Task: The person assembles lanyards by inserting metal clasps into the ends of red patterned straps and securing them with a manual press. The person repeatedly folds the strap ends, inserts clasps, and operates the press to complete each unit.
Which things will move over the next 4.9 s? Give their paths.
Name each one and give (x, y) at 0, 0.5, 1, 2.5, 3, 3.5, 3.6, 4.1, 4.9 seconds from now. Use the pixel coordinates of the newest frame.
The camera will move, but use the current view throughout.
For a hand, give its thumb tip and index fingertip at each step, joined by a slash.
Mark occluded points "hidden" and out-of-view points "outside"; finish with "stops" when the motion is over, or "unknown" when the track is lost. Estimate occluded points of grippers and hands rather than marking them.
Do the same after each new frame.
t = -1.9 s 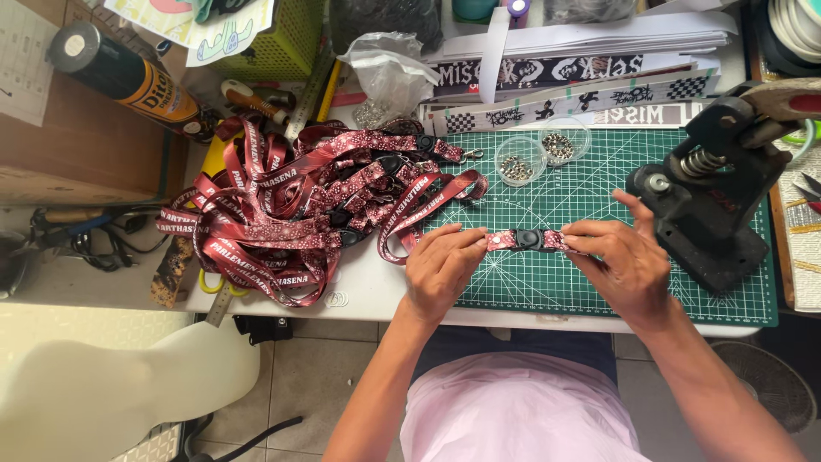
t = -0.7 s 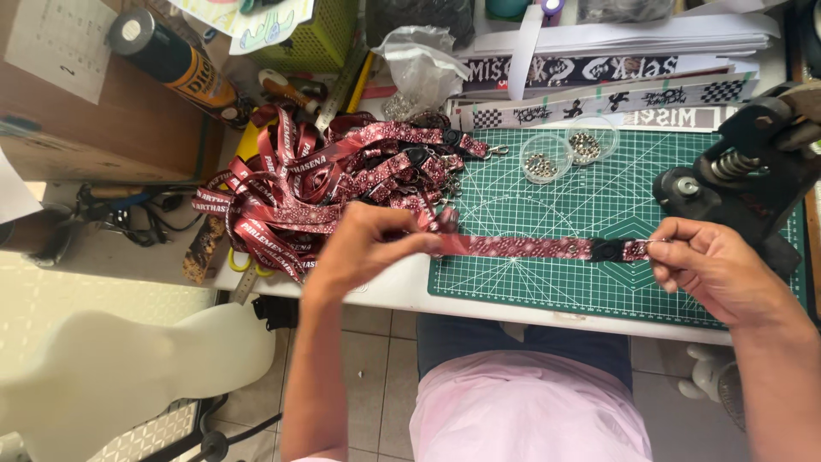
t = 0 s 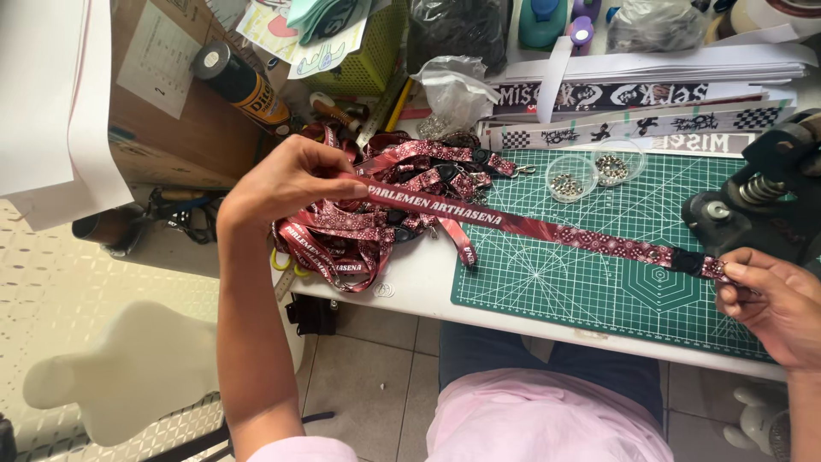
red patterned lanyard with black buckle: (513, 225) (511, 214) (489, 197) (458, 186) (460, 193) (456, 191) (456, 196) (459, 195) (448, 207)
left hand: (362, 188)/(357, 195) (315, 149)/(325, 145) (279, 108)/(282, 83) (263, 101)/(265, 94) (273, 118)/(276, 116) (260, 112)/(275, 95) (260, 108)/(273, 95) (261, 110)/(272, 98) (236, 110)/(252, 120)
right hand: (735, 265)/(721, 272) (727, 272)/(716, 282) (705, 273)/(692, 277) (675, 270)/(666, 261) (673, 267)/(660, 257) (665, 264)/(653, 252) (663, 263)/(651, 251) (660, 267)/(651, 254) (658, 268)/(646, 256)

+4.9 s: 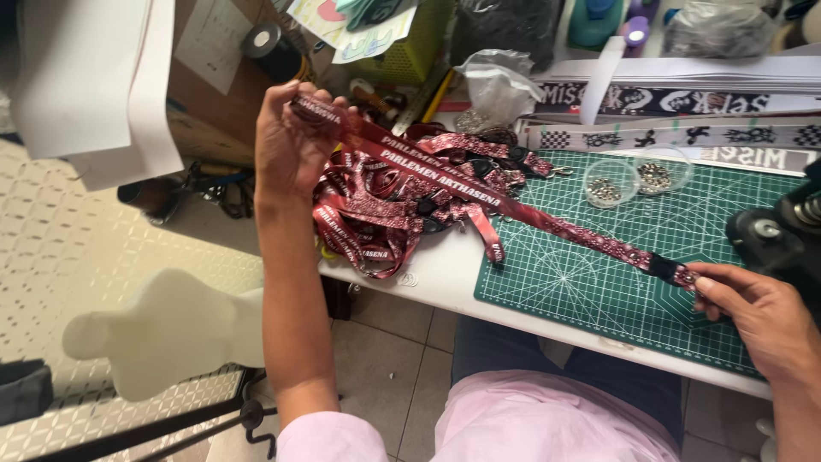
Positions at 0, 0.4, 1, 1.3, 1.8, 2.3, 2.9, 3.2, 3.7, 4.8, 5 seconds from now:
red patterned lanyard with black buckle: (488, 198) (492, 192) (495, 209) (518, 210) (518, 222) (503, 219) (510, 217) (510, 217) (508, 219) (504, 216) (504, 212)
left hand: (291, 81)/(305, 92) (318, 86)/(319, 88) (303, 119)/(312, 122) (332, 133)/(334, 127) (371, 145)/(367, 149) (361, 144)/(366, 134) (359, 135)/(363, 126) (358, 147)/(363, 146) (358, 152)/(363, 148) (337, 145)/(356, 142) (346, 149)/(361, 134)
right hand: (701, 283)/(690, 269) (701, 288)/(685, 267) (718, 282)/(701, 270) (726, 285)/(712, 268) (696, 303)/(686, 279) (653, 303)/(648, 279) (666, 299)/(662, 277) stops

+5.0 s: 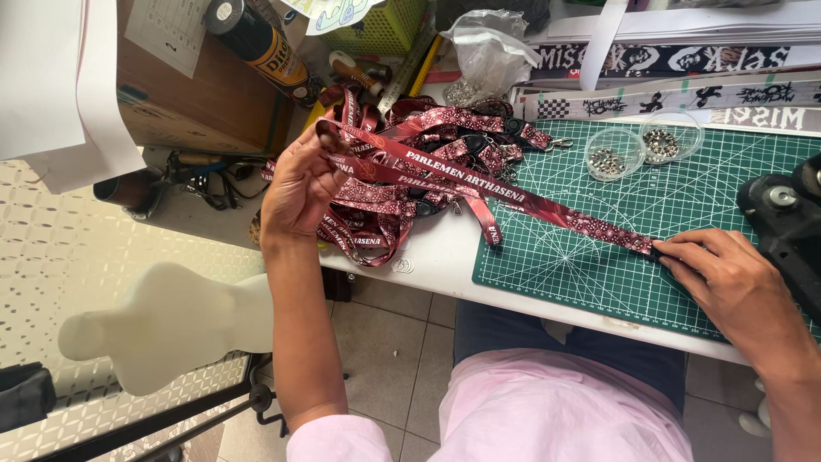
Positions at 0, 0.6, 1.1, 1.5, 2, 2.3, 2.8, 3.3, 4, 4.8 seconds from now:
red patterned lanyard with black buckle: (494, 191) (498, 192) (495, 206) (493, 207) (498, 213) (495, 207) (504, 199) (705, 46) (674, 33) (643, 69)
left hand: (317, 136)/(333, 118) (316, 136)/(328, 127) (320, 156)/(325, 144) (320, 152)/(329, 141) (336, 160)/(342, 153) (338, 150)/(344, 141) (341, 121)/(346, 109) outside outside outside
right hand: (670, 269)/(666, 246) (671, 269)/(665, 246) (672, 269)/(666, 246) (662, 268)/(667, 247) (660, 265)/(668, 229) (636, 279)/(640, 227) (668, 271)/(674, 236) unknown

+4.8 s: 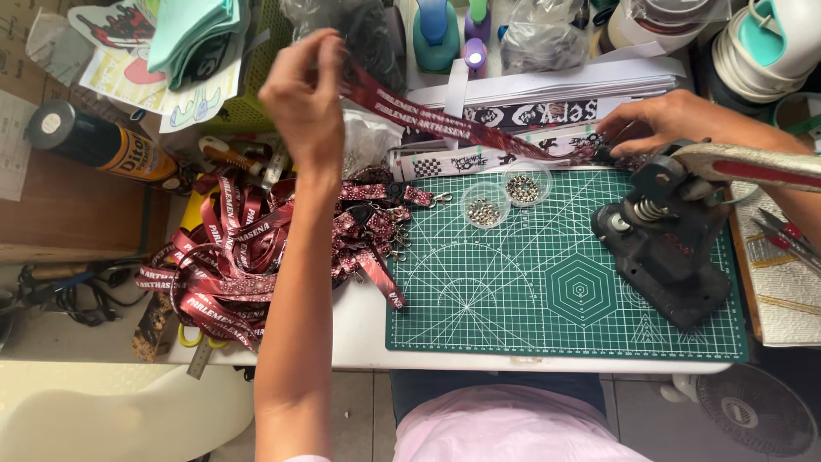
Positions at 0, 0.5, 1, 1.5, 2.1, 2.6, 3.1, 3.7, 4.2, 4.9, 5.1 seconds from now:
red patterned lanyard with black buckle: (481, 135) (511, 142) (493, 153) (477, 163) stops
red patterned lanyard with black buckle: hidden hidden hidden (321, 242) (299, 270) (401, 267) (394, 282) (387, 287) (380, 287) (380, 286) (387, 284)
small silver rivet: hidden hidden hidden hidden hidden hidden hidden hidden hidden (507, 214) (529, 279)
left hand: (338, 45)/(337, 39) (445, 72)/(439, 51) unknown

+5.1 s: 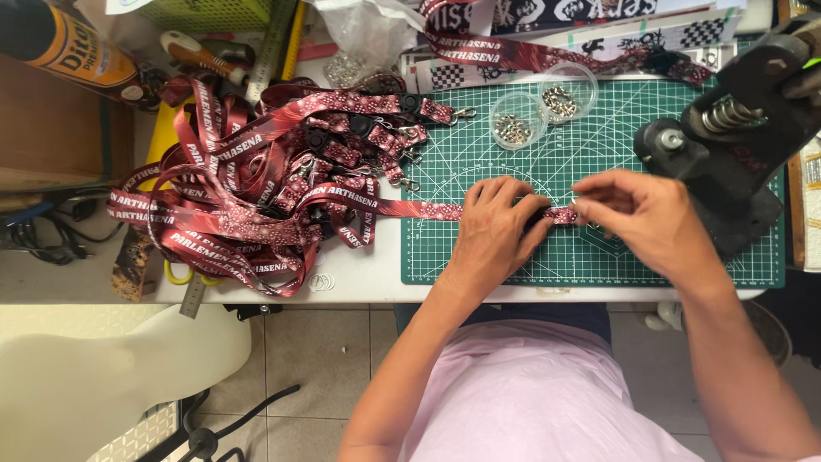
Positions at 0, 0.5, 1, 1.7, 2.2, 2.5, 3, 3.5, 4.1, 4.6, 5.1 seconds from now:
small silver rivet: (573, 199) (565, 223) hidden hidden hidden hidden hidden hidden hidden hidden hidden
left hand: (550, 222)/(546, 202) (557, 227)/(556, 209) (556, 223)/(552, 209) (557, 222)/(555, 210) (551, 225)/(554, 207) (544, 233)/(553, 205) (540, 240)/(547, 191) (557, 227)/(552, 208) (552, 230)/(548, 213) (549, 231)/(544, 211) (529, 227)/(516, 217)
right hand: (582, 203)/(574, 190) (577, 228)/(573, 220) (571, 226)/(567, 218) (569, 223)/(568, 212) (561, 224)/(556, 204) (563, 223)/(560, 207) (562, 224)/(561, 211) (562, 222)/(562, 210) (557, 220)/(557, 211) (554, 222)/(558, 214) (568, 214)/(574, 201)

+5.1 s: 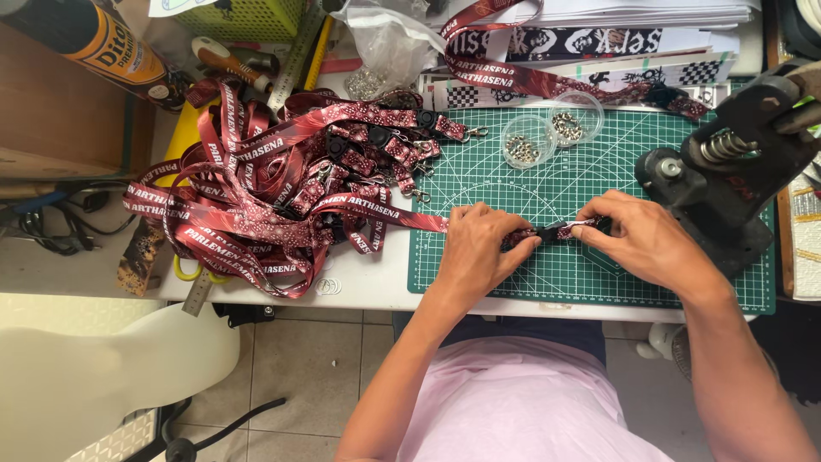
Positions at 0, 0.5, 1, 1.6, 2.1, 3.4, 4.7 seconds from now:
red patterned lanyard with black buckle: (417, 221) (414, 223) (405, 229) (409, 235) (421, 227) stops
small silver rivet cap: hidden hidden hidden (543, 148) (570, 197) hidden hidden
left hand: (539, 243)/(527, 233) (524, 232)/(516, 224) (501, 213)/(495, 202) (529, 212)/(510, 183) (535, 220)/(544, 207) (537, 216)/(541, 199) (546, 228)/(542, 210)
right hand: (576, 233)/(581, 222) (578, 144)/(582, 128) (526, 146)/(523, 146) (550, 153)/(551, 144) (580, 196)/(574, 188) (546, 219)/(546, 204) (558, 223)/(556, 214)

